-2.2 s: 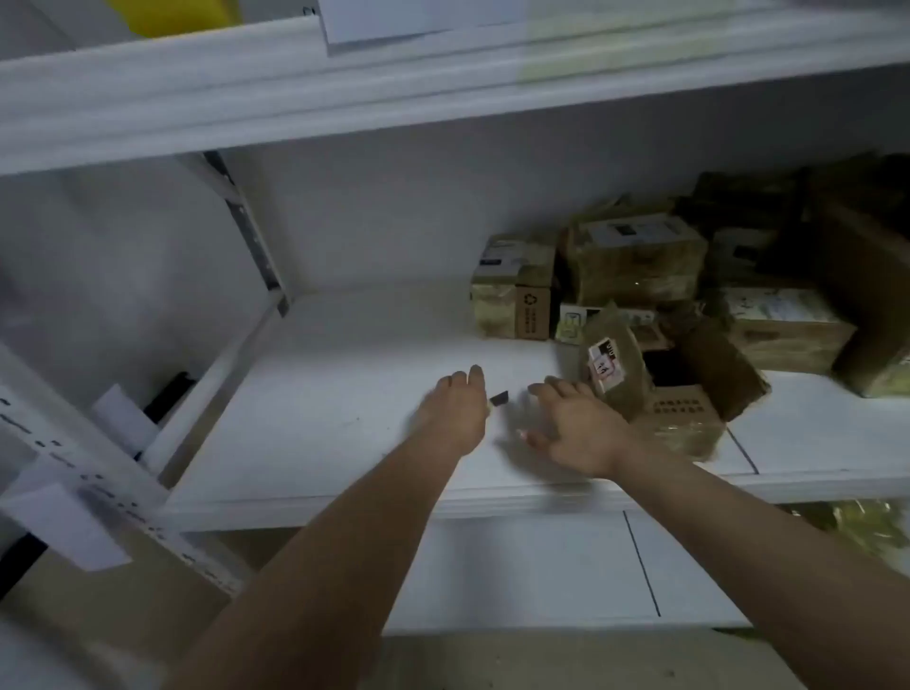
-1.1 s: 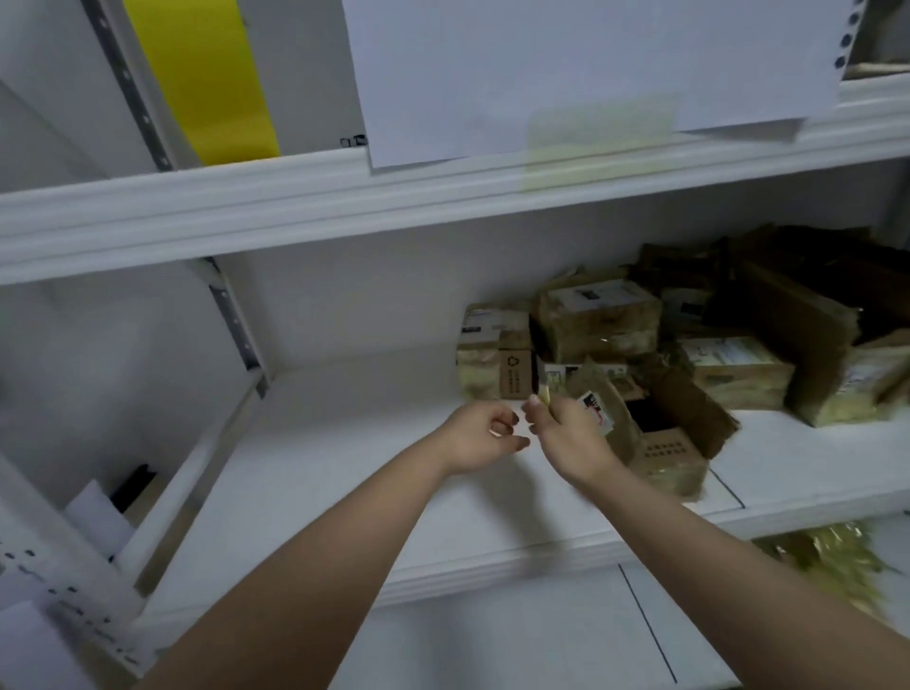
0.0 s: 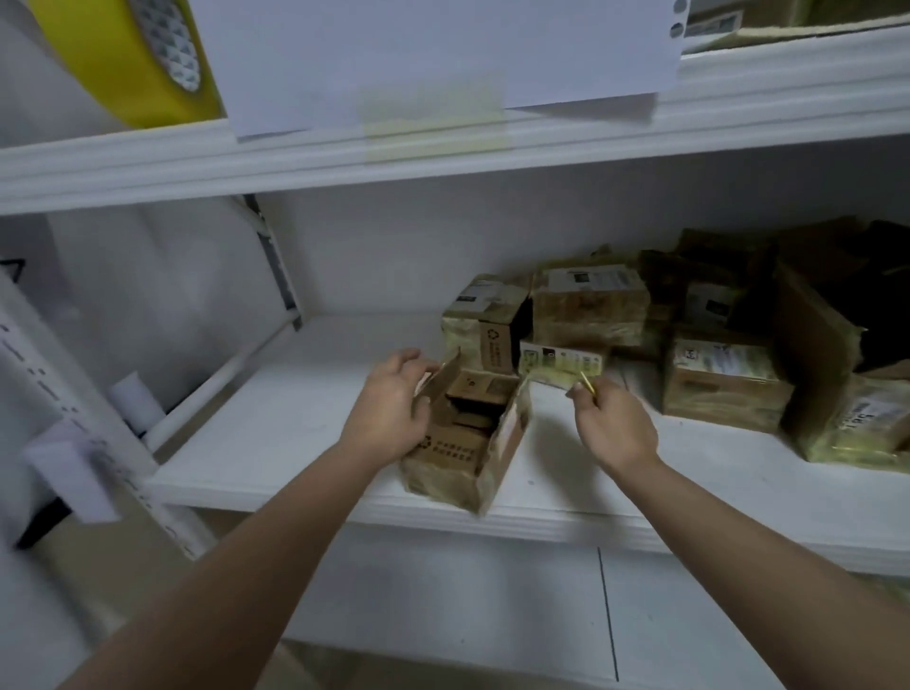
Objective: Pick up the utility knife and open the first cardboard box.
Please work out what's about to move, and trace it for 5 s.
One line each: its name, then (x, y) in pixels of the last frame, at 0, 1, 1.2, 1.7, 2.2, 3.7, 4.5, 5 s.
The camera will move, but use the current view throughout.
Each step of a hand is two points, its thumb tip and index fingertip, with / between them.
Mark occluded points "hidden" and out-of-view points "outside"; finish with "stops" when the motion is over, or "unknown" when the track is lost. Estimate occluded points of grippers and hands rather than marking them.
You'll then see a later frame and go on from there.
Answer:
yellow utility knife: (587, 384) (562, 358) (557, 353) (552, 341) (527, 401) (462, 478) (472, 493) (470, 491)
small cardboard box with black logo: (466, 438) (473, 436) (477, 438) (431, 421) (438, 422) (422, 436) (417, 447) (415, 446)
left hand: (421, 398)/(438, 362) (454, 502)/(426, 453) (431, 440)/(394, 452) (383, 399)/(371, 406) (449, 408)/(452, 373) (455, 403)/(430, 378) (450, 417)/(425, 383) (448, 419)/(425, 383)
right hand: (580, 380)/(576, 395) (491, 403)/(520, 397) (531, 363)/(544, 376) (522, 328)/(533, 351) (534, 415)/(528, 419) (466, 491)/(464, 497) (477, 506)/(478, 490) (475, 523)/(480, 501)

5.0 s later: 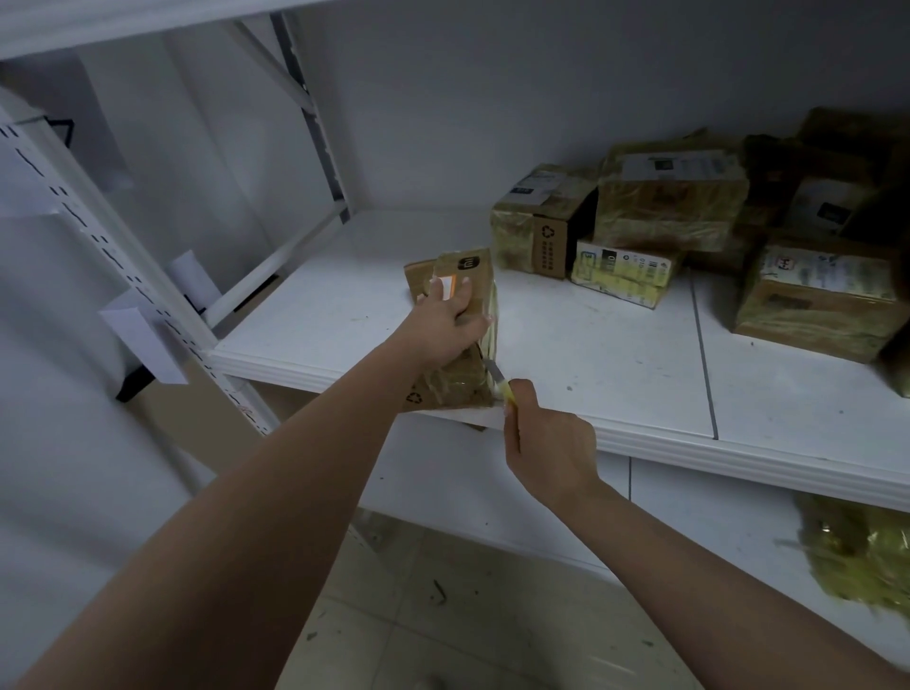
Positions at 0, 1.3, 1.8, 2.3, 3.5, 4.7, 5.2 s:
yellow utility knife: (505, 388) (554, 338) (550, 359) (547, 364) (478, 417) (543, 273) (501, 319)
small cardboard box with black logo: (452, 339) (463, 322) (463, 322) (465, 322) (458, 329) (458, 317) (454, 330)
left hand: (488, 314)/(468, 276) (417, 313)/(452, 283) (418, 313)/(452, 284) (422, 316)/(453, 276) (444, 307)/(444, 263) (407, 272)/(399, 254) (438, 328)/(411, 286)
right hand: (507, 419)/(514, 398) (565, 343)/(564, 347) (575, 381)/(565, 364) (561, 370)/(561, 367) (465, 406)/(459, 378) (517, 266)/(539, 247) (483, 319)/(524, 282)

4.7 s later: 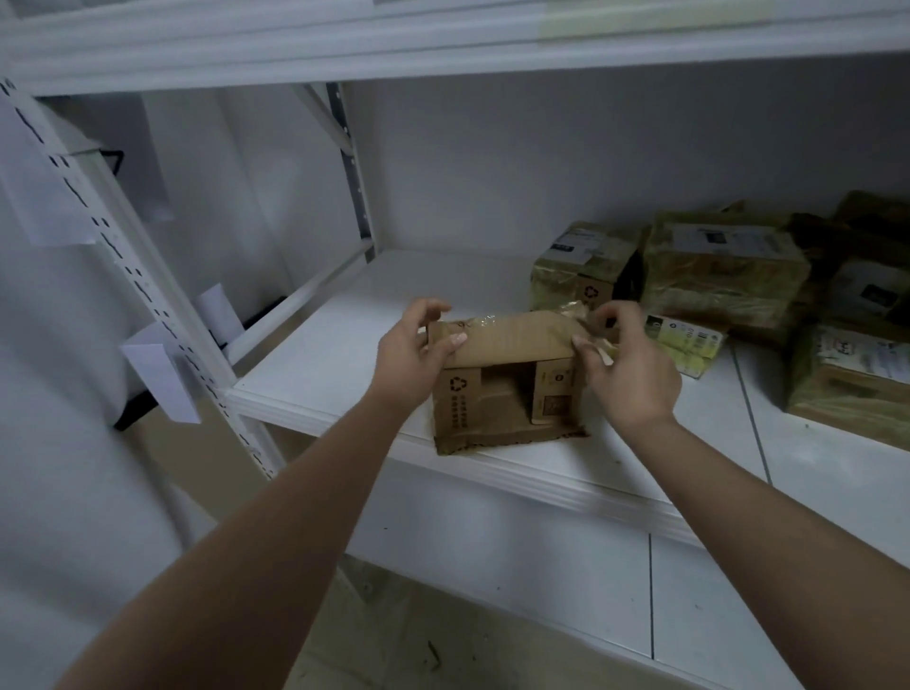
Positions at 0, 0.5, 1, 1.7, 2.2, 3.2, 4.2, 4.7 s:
yellow utility knife: (603, 343) (551, 384) (561, 417) (540, 357) (498, 421) (528, 419) (452, 388) (539, 356)
small cardboard box with black logo: (509, 381) (496, 392) (465, 402) (464, 413) (463, 420) (464, 420) (375, 347) (430, 352)
left hand: (459, 331)/(450, 311) (483, 389)/(456, 343) (406, 455)/(406, 354) (429, 385)/(396, 395) (470, 426)/(458, 381) (523, 447)/(483, 398) (423, 379)/(409, 342) (470, 391)/(454, 344)
right hand: (576, 334)/(598, 316) (532, 384)/(575, 347) (551, 431)/(538, 367) (524, 354)/(517, 359) (494, 420)/(486, 379) (525, 418)/(522, 382) (446, 393)/(454, 357) (531, 351)/(524, 346)

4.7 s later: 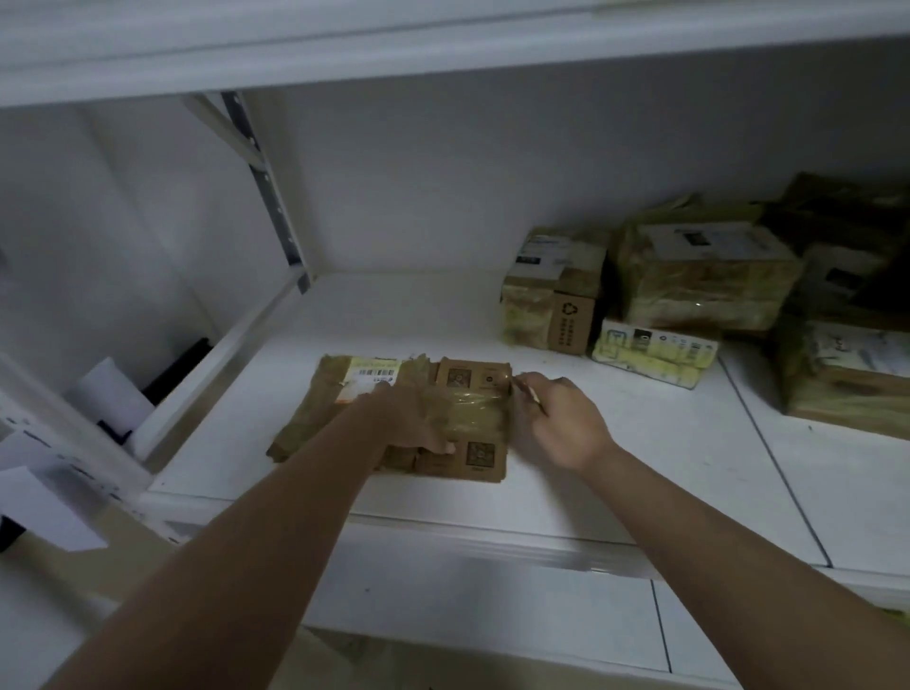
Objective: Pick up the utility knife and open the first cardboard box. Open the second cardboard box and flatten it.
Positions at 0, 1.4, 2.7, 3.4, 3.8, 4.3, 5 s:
yellow utility knife: (529, 393) (618, 351) (859, 430) (833, 472) (801, 447) (815, 499) (842, 595)
small cardboard box with black logo: (405, 415) (441, 422) stops
taped cardboard box with red-stamped label: (553, 290) (510, 303) (731, 439) (729, 472) (724, 470) (722, 466) (713, 485)
left hand: (455, 445)/(425, 387) (469, 276)/(453, 308) (696, 402)/(706, 439) (787, 460)/(770, 398) (793, 463)/(770, 400) (795, 462)/(777, 406) (833, 478)/(760, 411)
right hand: (521, 389)/(509, 382) (607, 348)/(603, 324) (843, 423)/(837, 414) (838, 475)/(815, 488) (810, 472)/(784, 474) (770, 498)/(754, 504) (859, 617)/(834, 640)

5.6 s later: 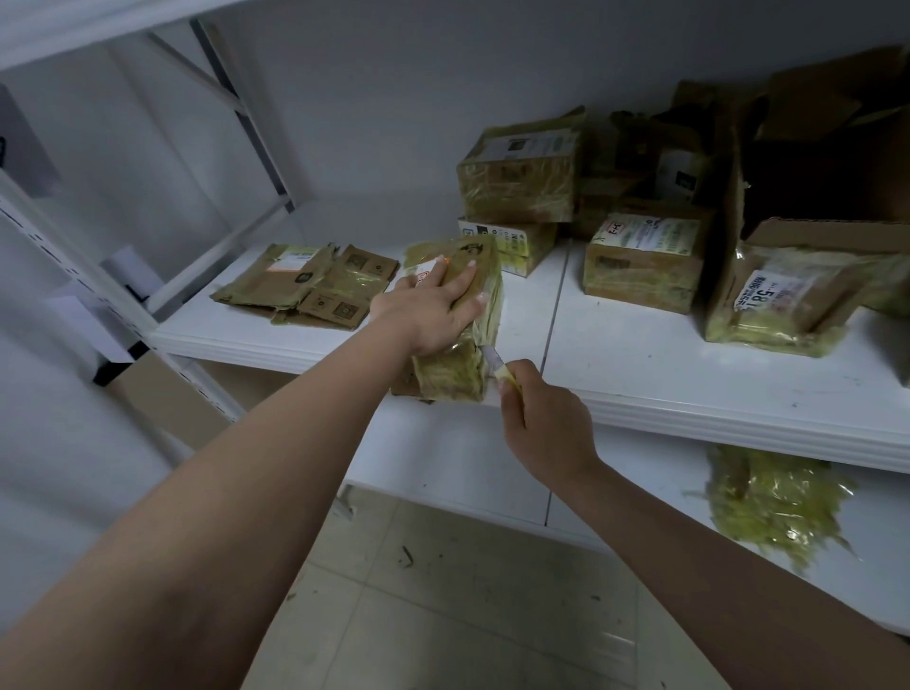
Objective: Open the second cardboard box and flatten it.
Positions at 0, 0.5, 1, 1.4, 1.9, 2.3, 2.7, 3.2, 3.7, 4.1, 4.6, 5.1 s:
yellow utility knife: (500, 370) (489, 371) (517, 397) (565, 338) (552, 327) (548, 360) (561, 357) (510, 344) (530, 283) (516, 314) (523, 330) (495, 338)
taped cardboard box with red-stamped label: (448, 317) (449, 317) (458, 320) (451, 321) (452, 319) (453, 325) (454, 322) (444, 326) (445, 320) (456, 320) (436, 334) (410, 375)
left hand: (485, 294)/(475, 263) (486, 294)/(475, 261) (479, 316)/(479, 259) (442, 333)/(471, 284) (455, 326)/(469, 283) (455, 325)/(470, 281) (450, 347)/(471, 277) (441, 385)/(466, 280) (407, 275)/(412, 262) (445, 328)/(410, 280) (394, 382)/(385, 283) (362, 445)/(363, 405)
right hand: (504, 378)/(505, 375) (497, 389)/(499, 380) (523, 404)/(523, 405) (576, 339)/(575, 346) (559, 325)/(561, 345) (556, 352)/(562, 358) (553, 349)/(551, 351) (491, 364)/(495, 294) (495, 274)/(519, 238) (478, 313)/(525, 270) (513, 339)/(492, 276) (426, 389)/(439, 366)

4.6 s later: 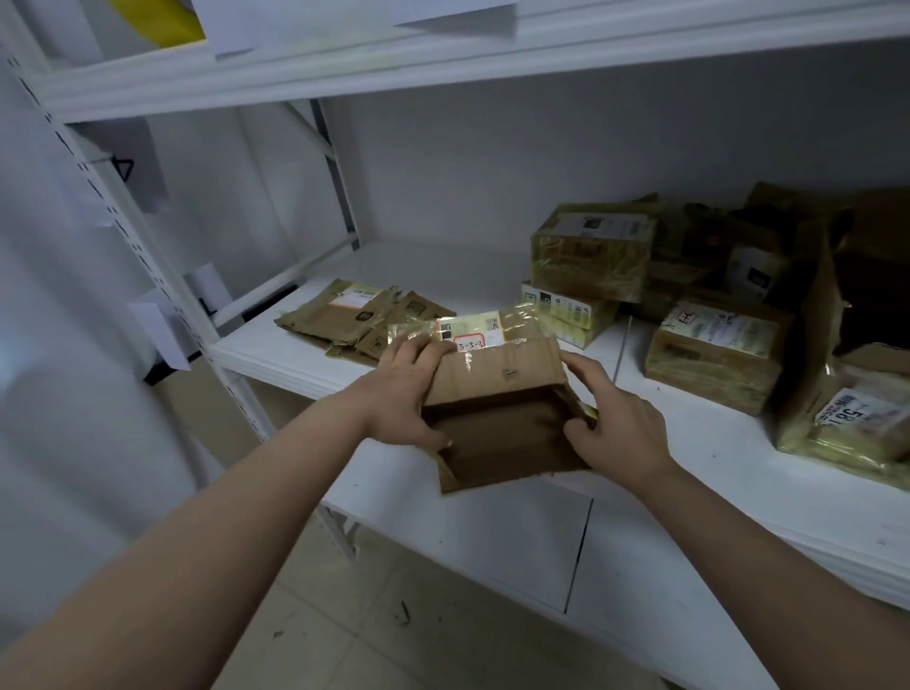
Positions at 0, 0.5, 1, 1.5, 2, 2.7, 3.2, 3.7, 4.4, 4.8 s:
yellow utility knife: (586, 410) (554, 412) (526, 414) (564, 412) (547, 416) hidden hidden (544, 352) (415, 310) (390, 339)
taped cardboard box with red-stamped label: (496, 398) (461, 435) (461, 424) (521, 409) (524, 414) (521, 412) (518, 403) (454, 347) (358, 308) (362, 325)
left hand: (447, 441)/(452, 340) (403, 499)/(408, 455) (426, 444)/(392, 396) (489, 400)/(477, 351) (514, 410)/(507, 368) (512, 406)/(486, 357) (484, 404)/(425, 374) (416, 342)/(374, 297) (324, 296)/(312, 268) (337, 311)/(341, 276)
right hand: (575, 417)/(561, 350) (480, 455)/(492, 429) (515, 405)/(516, 394) (556, 409)/(548, 374) (541, 410)/(539, 373) (585, 393)/(581, 379) (603, 405)/(621, 403) (535, 352)/(550, 339) (408, 304)/(425, 296) (390, 342)/(394, 312)

